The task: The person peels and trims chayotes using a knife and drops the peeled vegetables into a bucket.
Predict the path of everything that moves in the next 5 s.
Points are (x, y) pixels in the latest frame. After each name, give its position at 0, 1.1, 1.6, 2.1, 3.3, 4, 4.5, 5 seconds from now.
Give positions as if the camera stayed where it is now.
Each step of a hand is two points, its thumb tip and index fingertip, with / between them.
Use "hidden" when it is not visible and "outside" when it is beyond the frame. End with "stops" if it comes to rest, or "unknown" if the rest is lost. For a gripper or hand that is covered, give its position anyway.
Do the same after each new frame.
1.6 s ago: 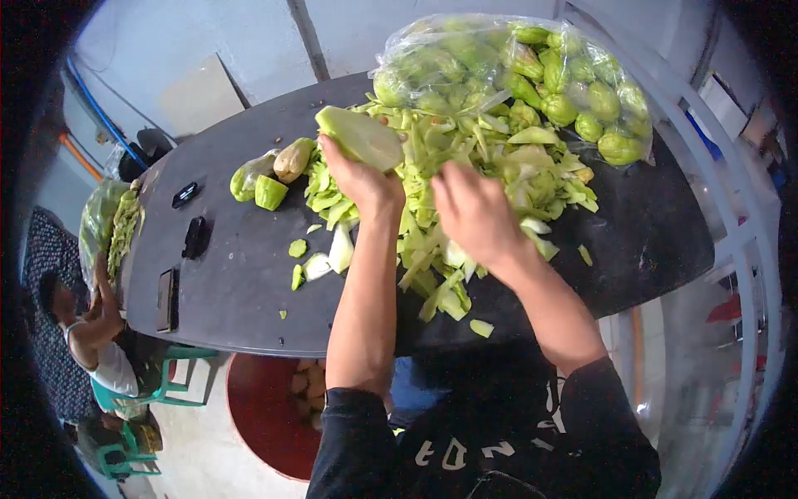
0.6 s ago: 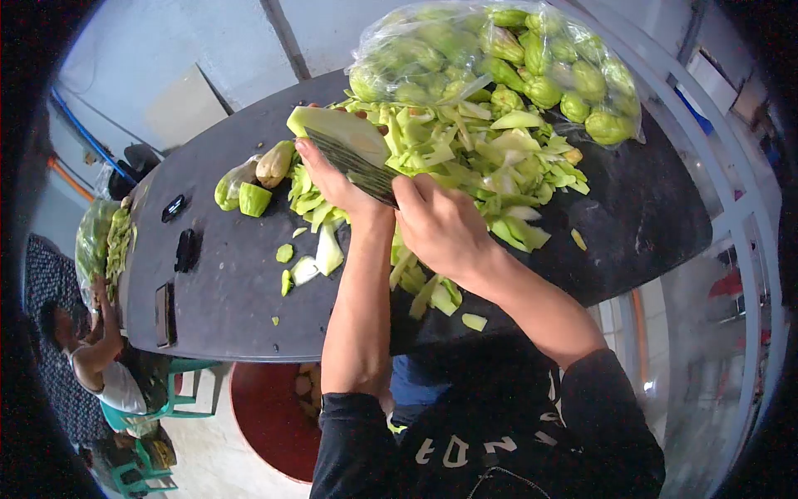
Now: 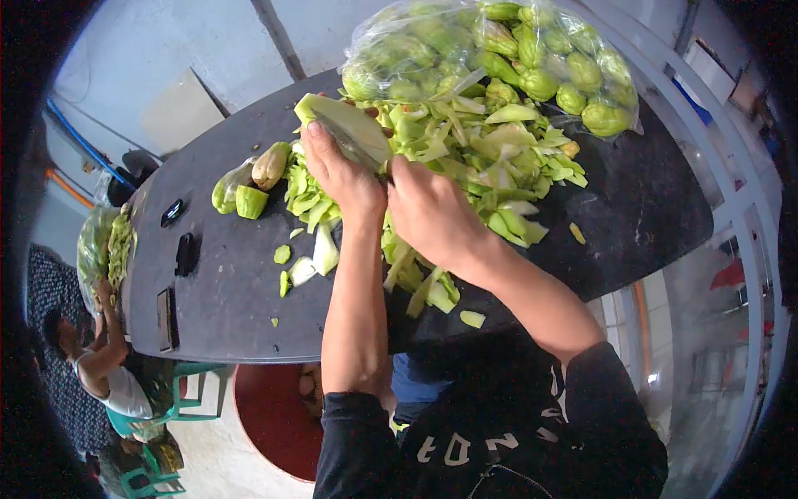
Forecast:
cleaver with wooden handle: (355, 148) (471, 116) (582, 88) (583, 93) (615, 74) (405, 140) (422, 158) (429, 152)
peeled chayote half: (343, 127) (350, 142) (196, 335) hidden hidden hidden hidden hidden
peeled chayote half: (511, 114) (511, 114) (511, 114) (511, 114) (514, 96) (332, 119) (342, 123) (359, 123)
left hand: (304, 126)/(328, 99) (311, 128)/(344, 116) (169, 337)/(177, 306) (350, 395)/(361, 395) (517, 105)/(508, 91) (290, 113)/(318, 93) (293, 115)/(330, 94) (310, 117)/(350, 94)
right hand: (395, 190)/(396, 171) (468, 117)/(476, 121) (578, 87)/(581, 97) (584, 87)/(587, 94) (603, 98)/(607, 101) (415, 123)/(429, 145) (434, 150)/(450, 165) (441, 142)/(456, 164)

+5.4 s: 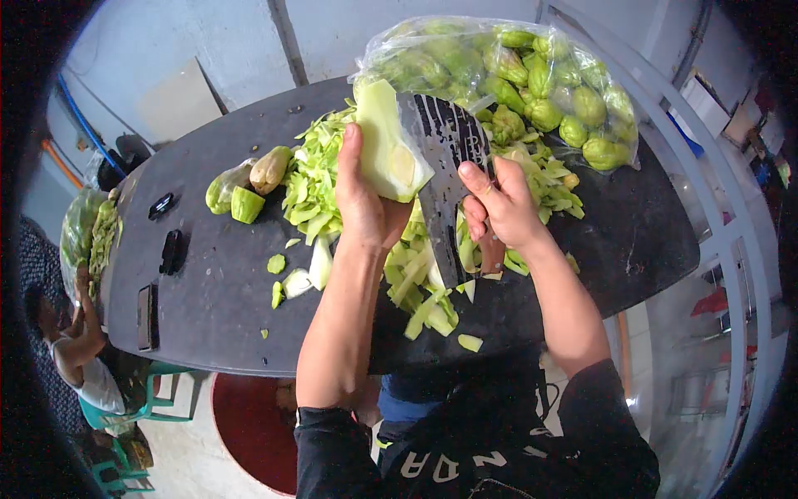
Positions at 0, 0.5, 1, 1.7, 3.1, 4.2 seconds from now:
cleaver with wooden handle: (449, 172) (460, 162) (451, 147) (351, 177) (371, 202) (361, 219)
peeled chayote half: (387, 141) (414, 152) (338, 149) (298, 158) (316, 156) (306, 164)
left hand: (345, 125)/(389, 111) (377, 130)/(422, 121) (296, 136)/(331, 110) (263, 174)/(281, 127) (257, 158)/(335, 126) (248, 166)/(310, 133)
right hand: (462, 163)/(471, 188) (475, 151)/(480, 179) (460, 171)/(472, 179) (403, 221)/(402, 213) (412, 235)/(419, 229) (410, 249)/(408, 244)

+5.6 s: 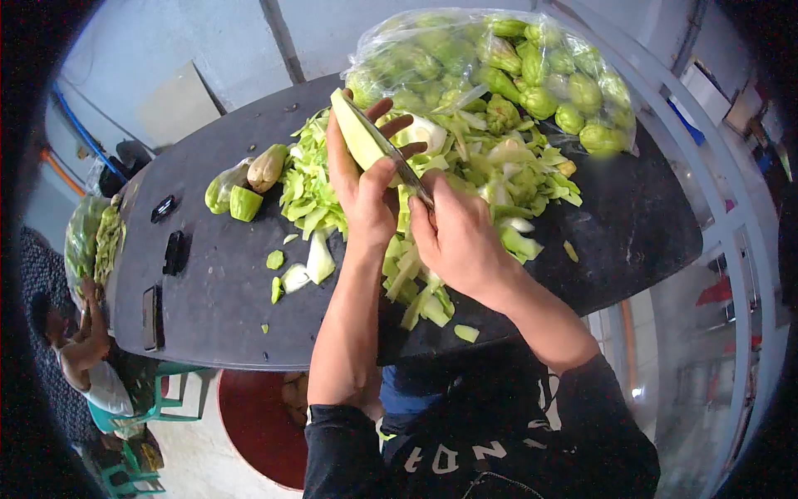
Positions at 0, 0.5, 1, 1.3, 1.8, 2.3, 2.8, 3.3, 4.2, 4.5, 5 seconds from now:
cleaver with wooden handle: (393, 152) (387, 153) (413, 165) (423, 165) (448, 157) (447, 173) (448, 176) (450, 180) (444, 185) (445, 176) (466, 155)
peeled chayote half: (359, 135) (362, 141) (364, 145) (363, 148) (365, 141) (356, 146) (355, 147) (356, 148) (370, 153) (389, 156) (419, 162)
left hand: (389, 152)/(348, 93) (401, 166)/(360, 94) (404, 177)/(373, 98) (394, 185)/(382, 104) (357, 159)/(359, 110) (337, 166)/(355, 100) (336, 169)/(351, 99) (337, 167)/(351, 99) (356, 172)/(362, 103) (371, 176)/(377, 116) (413, 178)/(422, 121)
right hand: (415, 208)/(418, 189) (417, 209)/(417, 187) (436, 196)/(434, 178) (445, 194)/(443, 177) (465, 167)/(472, 182) (465, 172)/(480, 189) (467, 176)/(481, 191) (471, 175)/(486, 192) (456, 182)/(471, 199) (459, 173)/(477, 198) (476, 154)/(484, 175)

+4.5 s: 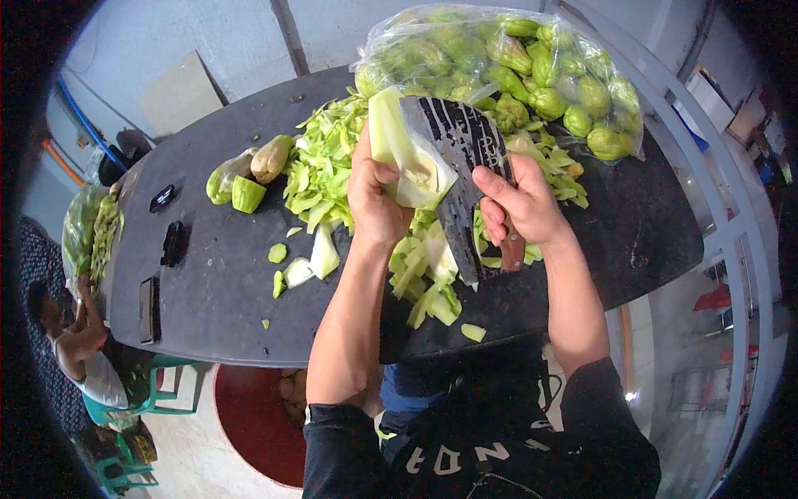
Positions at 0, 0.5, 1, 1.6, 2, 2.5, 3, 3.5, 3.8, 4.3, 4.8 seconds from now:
cleaver with wooden handle: (461, 172) (483, 152) (486, 144) (551, 83) (570, 75) (583, 73) (588, 62) (625, 101) (621, 90) (665, 118) (643, 96)
peeled chayote half: (404, 150) (435, 158) (392, 151) (389, 153) (389, 151) (279, 412) hidden hidden hidden hidden hidden
left hand: (387, 169)/(393, 108) (429, 173)/(438, 116) (360, 126)/(388, 121) (345, 133)/(393, 112) (392, 144)/(393, 135) (282, 427)/(274, 385) (348, 403)/(358, 402) (468, 305)/(473, 270) (535, 101)/(529, 89) (536, 104)/(518, 78) (559, 107)/(544, 97)
right hand: (476, 170)/(492, 196) (494, 152)/(500, 173) (495, 131)/(498, 146) (530, 117)/(551, 119) (549, 101)/(560, 97) (564, 97)/(575, 95) (573, 70)/(582, 78) (617, 105)/(619, 113) (620, 110)/(625, 116) (659, 120)/(663, 128) (643, 118)/(649, 126)

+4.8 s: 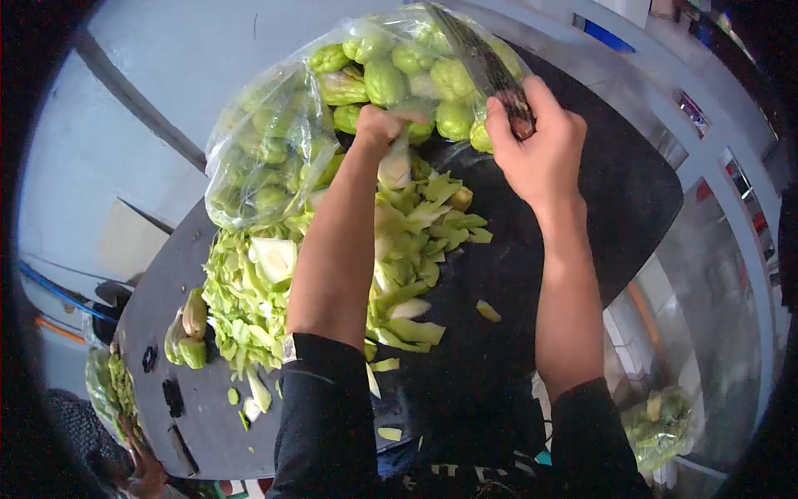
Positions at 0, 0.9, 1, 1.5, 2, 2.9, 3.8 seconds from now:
cleaver with wooden handle: (480, 65) (326, 189) (275, 257) (243, 373) (275, 256) (223, 282) (252, 341)
whole green chayote: hidden (250, 242) (240, 286) (212, 342) (225, 334) (210, 328) (220, 355)
left hand: (420, 119)/(402, 113) (252, 260)/(254, 225) (259, 310)/(233, 254) (248, 381)/(207, 329) (250, 360)/(225, 316) (187, 340)/(216, 308) (224, 371)/(209, 328)
right hand: (494, 102)/(512, 108) (365, 212)/(379, 197) (340, 264)/(342, 261) (277, 370)/(267, 372) (310, 266)/(316, 263) (263, 295)/(256, 288) (270, 344)/(273, 347)

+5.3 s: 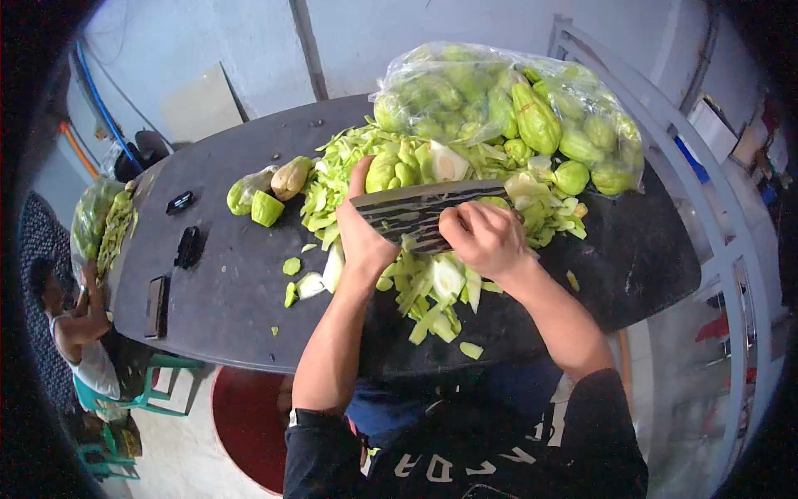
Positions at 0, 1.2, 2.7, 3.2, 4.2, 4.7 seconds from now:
cleaver with wooden handle: (424, 215) (470, 154) (420, 221) (436, 207) (426, 198) (436, 181)
whole green chayote: (391, 178) (400, 186) (369, 194) (371, 198) (393, 221) (383, 198)
left hand: (411, 208)/(373, 162) (422, 209)/(389, 167) (337, 176)/(378, 169) (336, 175)/(372, 165) (359, 179)/(400, 178) (341, 176)/(387, 158)
right hand: (455, 223)/(453, 217) (499, 185)/(501, 173) (451, 230)/(450, 226) (459, 219)/(459, 219) (464, 213)/(464, 212) (474, 205)/(477, 201)

